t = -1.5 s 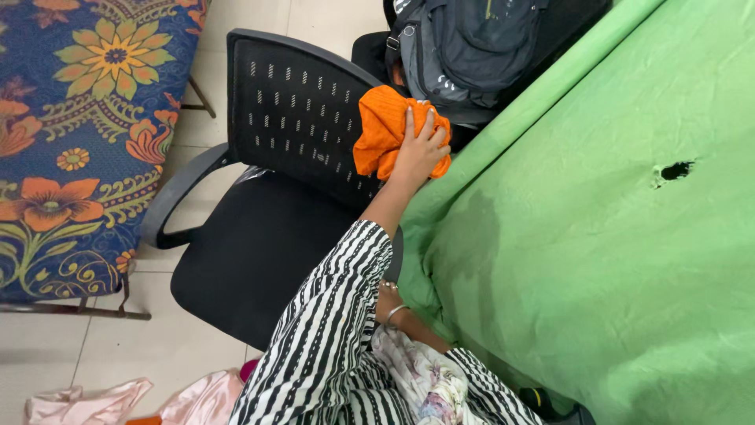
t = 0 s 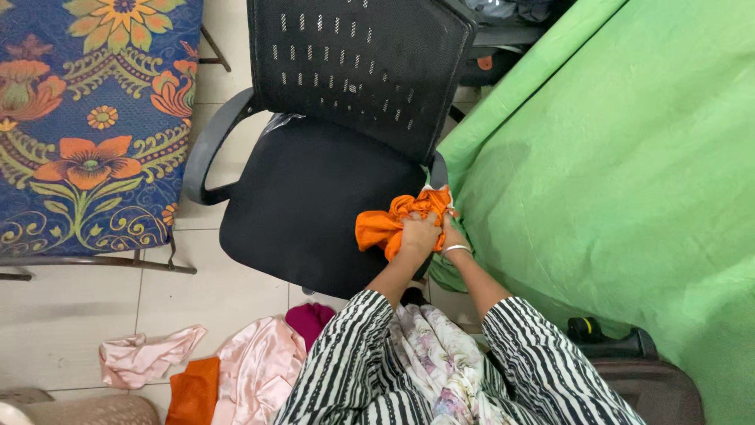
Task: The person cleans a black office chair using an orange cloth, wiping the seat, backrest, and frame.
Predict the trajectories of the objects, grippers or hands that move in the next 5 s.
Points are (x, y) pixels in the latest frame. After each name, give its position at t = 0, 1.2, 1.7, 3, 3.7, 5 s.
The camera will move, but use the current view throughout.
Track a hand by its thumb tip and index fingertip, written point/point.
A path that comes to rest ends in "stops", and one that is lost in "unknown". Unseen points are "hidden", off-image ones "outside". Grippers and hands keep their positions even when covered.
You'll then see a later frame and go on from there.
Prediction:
orange cleaning cloth: (401, 224) (378, 259) (351, 250) (242, 230) (253, 232) (281, 185)
black mesh-back office chair: (340, 153) (321, 165) (291, 165) stops
left hand: (432, 235)/(437, 233) (405, 258)/(414, 247) (376, 249)/(382, 228) (251, 239)/(256, 227) (254, 236)/(260, 223) (285, 265)/(254, 227)
right hand: (429, 238)/(445, 208) (432, 252)/(439, 219) (385, 234)/(389, 213) (322, 244)/(332, 211) (327, 266)/(334, 232) (292, 200)/(278, 176)

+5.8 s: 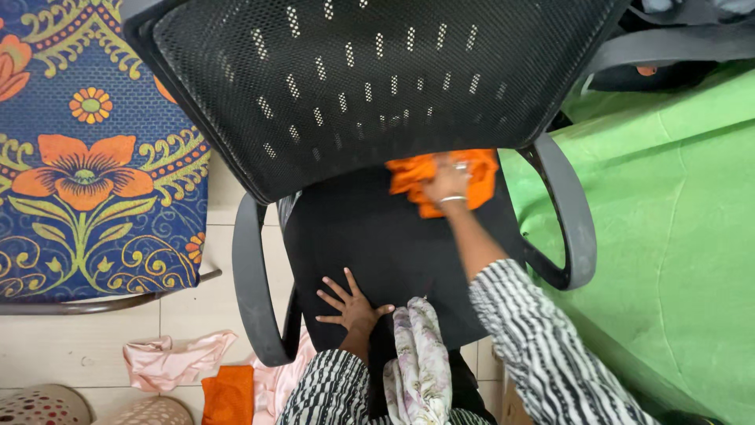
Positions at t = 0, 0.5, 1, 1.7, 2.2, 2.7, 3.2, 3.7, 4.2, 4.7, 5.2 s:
orange cleaning cloth: (442, 179) (364, 243) (463, 186) (482, 277) (491, 302) (427, 340) (268, 369) (274, 333) (280, 290) (279, 271) (286, 227)
black mesh-back office chair: (389, 177) (389, 177) (389, 177) (389, 177) (389, 177) (389, 177) (389, 177) (389, 177) (389, 177) (422, 180) (429, 176)
left hand: (395, 309)/(343, 269) (391, 312)/(359, 280) (403, 311)/(355, 272) (396, 316)/(347, 273) (401, 311)/(386, 287) (457, 390)/(395, 332) (280, 369)/(225, 367) (299, 331)/(243, 307) (296, 286)/(260, 252) (294, 272)/(263, 236) (306, 217)/(280, 175)
right hand: (426, 181)/(437, 155) (348, 275)/(344, 236) (446, 201)/(454, 167) (481, 309)/(472, 276) (488, 302)/(481, 283) (435, 320)/(411, 310) (335, 362)/(328, 335) (352, 306)/(345, 289) (410, 175)/(399, 131) (436, 95)/outside (431, 84)/outside

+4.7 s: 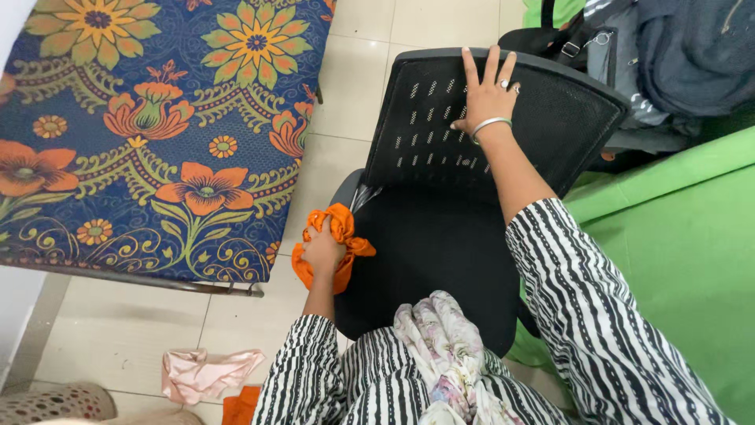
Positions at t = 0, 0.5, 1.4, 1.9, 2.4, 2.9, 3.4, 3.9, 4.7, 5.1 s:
orange cleaning cloth: (330, 243) (340, 215) (343, 220) (331, 256) (337, 200) (328, 240) (343, 197) (332, 224) (529, 255) (702, 275)
black mesh-back office chair: (436, 203) (442, 200) (434, 199) (437, 198) (433, 194) (441, 189) (441, 193) (462, 194) (585, 275) (643, 334)
left hand: (340, 246)/(326, 216) (356, 210)/(345, 180) (354, 222)/(341, 193) (341, 257)/(323, 229) (351, 203)/(343, 173) (331, 243)/(319, 214) (351, 197)/(347, 172) (333, 230)/(314, 202) (522, 272)/(494, 232) (680, 304)/(661, 255)
right hand: (453, 128)/(468, 45) (451, 125)/(469, 44) (445, 114)/(461, 40) (444, 112)/(459, 36) (463, 104)/(468, 38) (480, 81)/(480, 21) (485, 91)/(499, 27) (513, 102)/(537, 23) (654, 195)/(717, 130) (714, 242)/outside

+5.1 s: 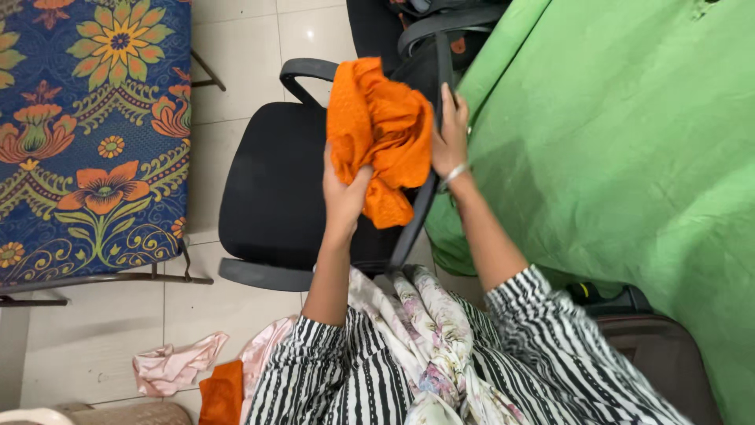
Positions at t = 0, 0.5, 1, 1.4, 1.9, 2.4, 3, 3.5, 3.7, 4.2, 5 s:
orange cleaning cloth: (379, 136) (464, 122) (443, 161) (377, 187) (336, 141) (308, 173) (351, 195) (210, 271) (288, 255) (386, 122) (185, 164)
black mesh-back office chair: (324, 195) (360, 190) (328, 198) (267, 176) (187, 149) (189, 143) (196, 155) (173, 151) (170, 150) (148, 148) (119, 150)
left hand: (369, 165)/(343, 130) (468, 184)/(441, 125) (404, 233)/(378, 202) (315, 236)/(302, 193) (248, 179)/(222, 149) (218, 181)/(203, 175) (169, 198)/(168, 210) (177, 198)/(176, 211) (183, 197)/(182, 207) (167, 191)/(165, 204) (175, 217)/(155, 196)
right hand: (422, 111)/(447, 74) (468, 149)/(491, 124) (453, 162)/(495, 147) (358, 230)/(358, 215) (345, 139)/(360, 126) (282, 210)/(303, 185) (369, 154)/(369, 146) (283, 211)/(273, 217) (315, 177)/(301, 178) (408, 126)/(404, 91) (211, 123)/(205, 106)

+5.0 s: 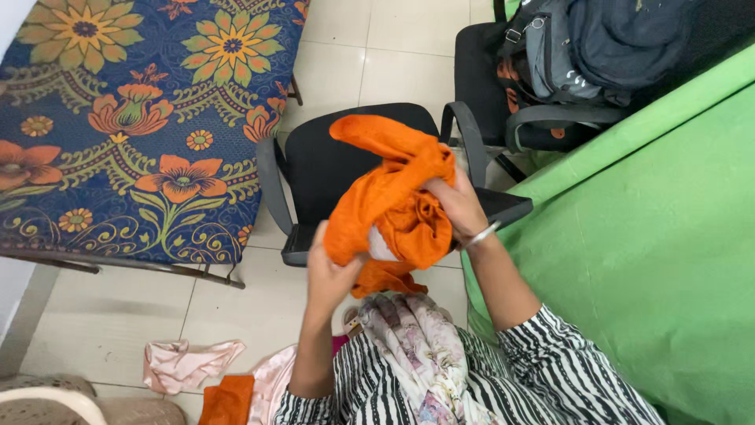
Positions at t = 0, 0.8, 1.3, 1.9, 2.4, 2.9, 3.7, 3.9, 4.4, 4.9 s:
orange cleaning cloth: (393, 203) (155, 351) (255, 228) (241, 192) (303, 254) (244, 202) (242, 192) (240, 187) (246, 197) (230, 185)
black mesh-back office chair: (336, 177) (378, 209) (346, 198) (348, 182) (356, 177) (356, 180) (353, 181) (355, 182) (352, 185) (346, 185)
left hand: (366, 249)/(354, 226) (118, 388)/(85, 371) (273, 226)/(240, 216) (215, 162)/(182, 162) (264, 211)/(264, 202) (258, 195)/(218, 188) (236, 146)/(213, 133) (235, 142)/(208, 128) (267, 191)/(231, 175) (232, 153)/(202, 138)
right hand: (434, 174)/(423, 154) (348, 280)/(341, 255) (276, 237)/(276, 233) (265, 220)/(278, 197) (259, 211)/(272, 196) (272, 206)/(276, 197) (265, 225)/(274, 192) (266, 216)/(270, 184) (274, 224)/(276, 200) (272, 224)/(261, 186)

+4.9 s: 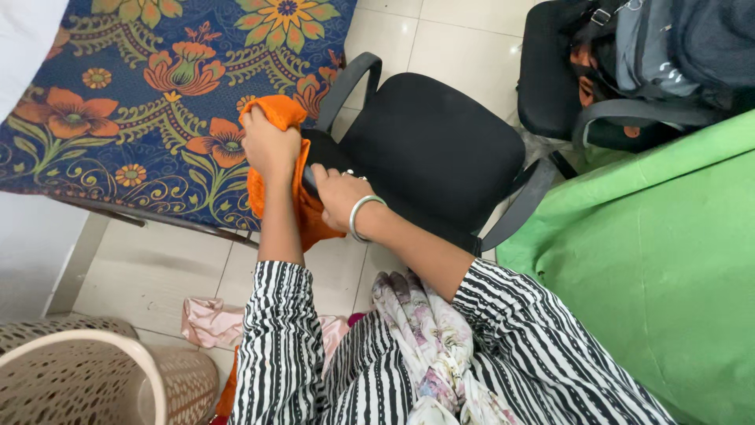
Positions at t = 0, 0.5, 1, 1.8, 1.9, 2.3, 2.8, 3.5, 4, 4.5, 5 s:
orange cleaning cloth: (285, 163) (270, 159) (268, 174) (386, 266) (396, 255) (340, 232) (430, 248) (321, 216) (374, 234) (303, 181) (302, 177)
black mesh-back office chair: (410, 175) (406, 187) (408, 192) (428, 195) (439, 200) (432, 210) (415, 188) (418, 187) (406, 192) (379, 179) (372, 150)
left hand: (290, 128)/(259, 109) (273, 119)/(244, 99) (277, 138)/(240, 119) (426, 246)/(406, 226) (425, 246)/(400, 232) (346, 192)/(312, 185) (462, 242)/(442, 232) (292, 188)/(247, 174) (399, 267)/(374, 226) (293, 182)/(276, 151) (307, 198)/(301, 177)
right hand: (330, 211)/(320, 169) (401, 270)/(388, 225) (415, 274)/(393, 232) (418, 257)/(425, 241) (420, 259)/(424, 239) (435, 262)/(419, 239) (448, 239)/(455, 224) (491, 240)/(477, 218) (413, 257)/(426, 239) (357, 238)/(350, 194) (316, 188)/(329, 164)

